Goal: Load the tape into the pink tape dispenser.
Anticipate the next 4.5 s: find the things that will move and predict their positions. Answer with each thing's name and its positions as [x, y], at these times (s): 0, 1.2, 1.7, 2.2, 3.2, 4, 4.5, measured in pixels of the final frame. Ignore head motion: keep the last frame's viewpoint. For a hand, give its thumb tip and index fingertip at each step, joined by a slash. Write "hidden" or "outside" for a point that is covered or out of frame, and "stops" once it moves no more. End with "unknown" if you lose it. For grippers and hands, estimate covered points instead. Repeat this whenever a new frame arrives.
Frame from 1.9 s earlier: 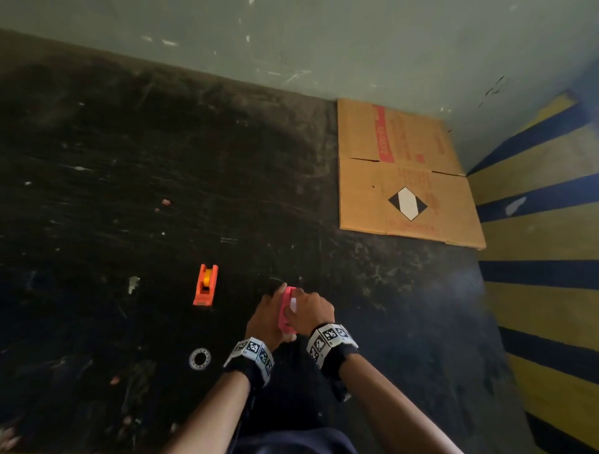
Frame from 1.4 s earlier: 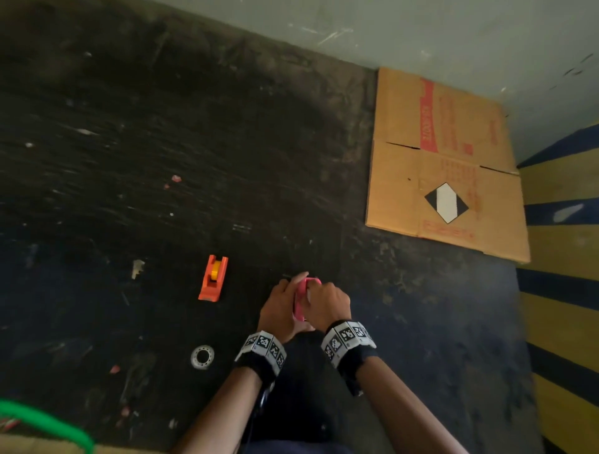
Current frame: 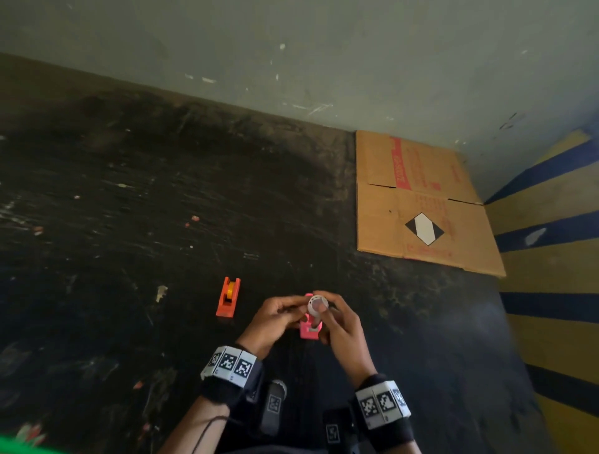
thin white tape core: [318, 305] [318, 375] hidden hidden [318, 382] stops
clear tape roll: [277, 393] [277, 393] [275, 394] [298, 361] [305, 331] [305, 337] [313, 327]
small clear tape spindle: [318, 305] [274, 328] [250, 331] [265, 331] [297, 330] [304, 338] [312, 328]
left hand: [304, 310]/[311, 301] [271, 325]/[271, 319] [248, 330]/[245, 323] [264, 331]/[259, 317] [293, 329]/[298, 321] [301, 336]/[298, 329] [306, 323]/[304, 313]
right hand: [321, 304]/[313, 297] [316, 381]/[321, 370] [274, 410]/[277, 371] [295, 378]/[294, 352] [305, 340]/[308, 317] [306, 342]/[309, 330] [313, 331]/[321, 320]

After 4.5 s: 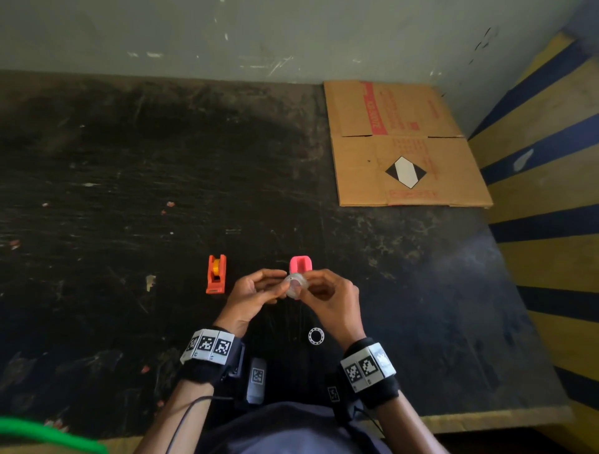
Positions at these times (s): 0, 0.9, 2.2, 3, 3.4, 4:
clear tape roll: [296, 286] [304, 270] stops
left hand: [288, 283]/[287, 274] [308, 294]/[292, 253] [305, 296]/[288, 253] [299, 299]/[289, 253] [300, 298]/[289, 253] [297, 305]/[287, 253]
right hand: [295, 289]/[301, 278] [305, 267]/[303, 263] [302, 267]/[303, 269] [300, 294]/[303, 288] [304, 291]/[303, 292] [302, 308]/[303, 308]

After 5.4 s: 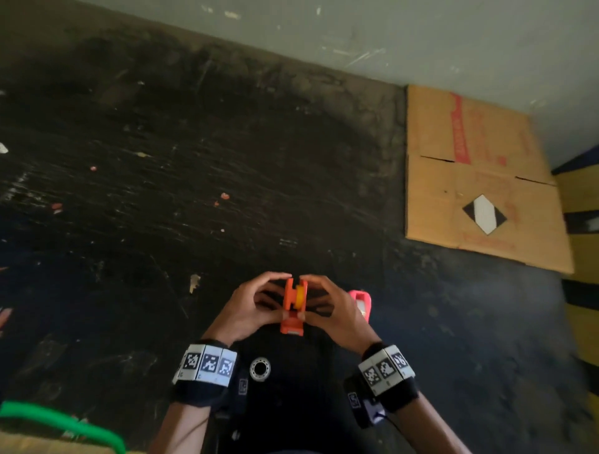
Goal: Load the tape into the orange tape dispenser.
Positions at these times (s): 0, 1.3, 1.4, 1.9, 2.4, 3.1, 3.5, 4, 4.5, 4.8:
orange tape dispenser body: [295, 307] [370, 375] [372, 378] [365, 390] [397, 378] [363, 380] [343, 371] [333, 375] [342, 359] [345, 364]
orange dispenser side plate: [286, 305] [297, 353] [296, 355] [293, 365] stops
clear tape roll: [260, 369] [260, 369] [260, 369] [260, 369] [260, 369] [260, 369] [260, 370] [274, 354] [333, 334] [339, 344]
yellow tape core: [299, 297] [369, 357] [371, 361] [364, 373] [331, 367] stops
left hand: [293, 318]/[293, 277] [297, 360]/[301, 324] [297, 364]/[300, 318] [375, 395]/[373, 368] [330, 384]/[332, 365] [273, 386]/[271, 340] [254, 390]/[270, 355] [287, 366]/[277, 341] [340, 354]/[337, 313] [350, 371]/[341, 327]
right hand: [300, 315]/[302, 279] [368, 382]/[378, 335] [370, 385]/[380, 337] [365, 398]/[373, 348] [396, 391]/[407, 346] [365, 392]/[364, 350] [342, 383]/[339, 339] [334, 386]/[333, 339] [341, 368]/[356, 320] [345, 371]/[357, 318]

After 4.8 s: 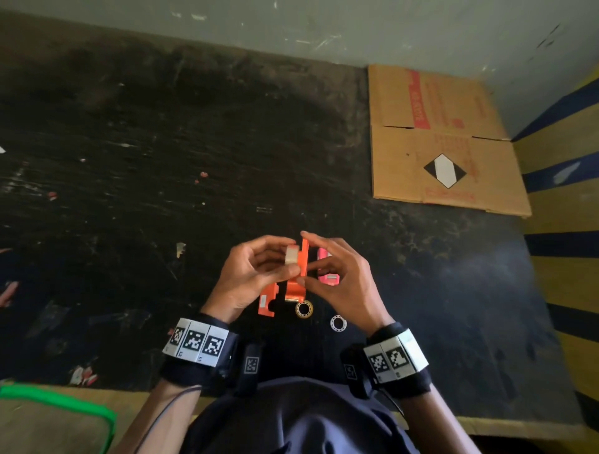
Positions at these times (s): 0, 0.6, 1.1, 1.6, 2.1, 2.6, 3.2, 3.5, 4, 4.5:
orange tape dispenser body: [299, 271] [332, 274] [348, 278] [339, 282] [340, 284] [335, 281] [320, 278] [312, 276] [309, 281] [295, 279]
orange dispenser side plate: [268, 299] [271, 295] [280, 285] [320, 277] [325, 281] [323, 277] [309, 274] [302, 273] [298, 279] [283, 276]
clear tape roll: [292, 256] [334, 260] [351, 266] [343, 270] [342, 272] [338, 268] [321, 262] [314, 261] [311, 267] [295, 265]
left hand: [299, 271]/[295, 244] [280, 301]/[280, 262] [283, 297]/[284, 266] [326, 292]/[326, 246] [331, 295]/[330, 248] [321, 292]/[323, 243] [308, 288]/[310, 240] [302, 286]/[305, 238] [300, 293]/[302, 242] [286, 291]/[286, 241]
right hand: [300, 279]/[305, 232] [332, 283]/[340, 240] [349, 288]/[357, 246] [343, 293]/[347, 247] [341, 294]/[347, 246] [338, 291]/[343, 240] [325, 288]/[328, 237] [319, 286]/[322, 236] [315, 292]/[321, 240] [300, 291]/[304, 240]

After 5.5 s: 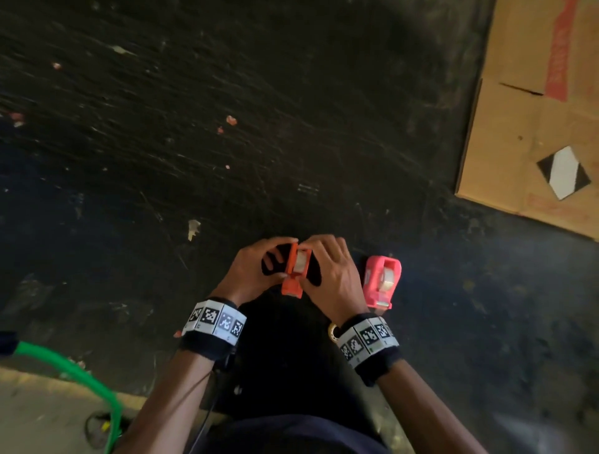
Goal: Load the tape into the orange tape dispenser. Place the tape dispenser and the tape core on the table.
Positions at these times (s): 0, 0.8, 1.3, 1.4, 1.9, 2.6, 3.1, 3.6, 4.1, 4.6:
pink tape dispenser: [381, 282] [381, 282] [381, 282] [381, 282] [382, 278] [405, 199] [406, 208] stops
orange tape dispenser body: [297, 271] [295, 270] [297, 270] [296, 270] [301, 264] [312, 174] [309, 182] stops
orange dispenser side plate: [289, 268] [288, 268] [289, 268] [289, 268] [293, 259] [306, 167] [301, 179] stops
thin white tape core: [376, 355] [376, 355] [376, 355] [376, 355] [376, 355] [376, 355] [376, 355] [377, 355] [315, 267] [260, 221]
clear tape roll: [387, 279] [387, 279] [387, 279] [387, 279] [388, 280] [411, 201] stops
clear tape roll: [300, 261] [299, 261] [299, 262] [299, 262] [301, 262] [311, 171] stops
yellow tape core: [334, 332] [334, 332] [334, 332] [334, 332] [334, 332] [334, 332] [334, 332] [347, 336] [240, 244] [233, 214]
left hand: [289, 280]/[296, 242] [286, 279]/[294, 240] [289, 279]/[293, 239] [287, 280]/[292, 236] [315, 280]/[297, 237] [321, 191]/[304, 146] [319, 285]/[302, 249] [344, 350]/[359, 326] [249, 261]/[244, 236] [240, 226]/[235, 200]
right hand: [299, 275]/[302, 250] [296, 281]/[300, 278] [291, 305]/[291, 305] [295, 311]/[296, 305] [360, 290]/[401, 254] [390, 215]/[421, 182] [395, 304]/[429, 278] [370, 376]/[374, 343] [315, 283]/[311, 262] [266, 234]/[259, 208]

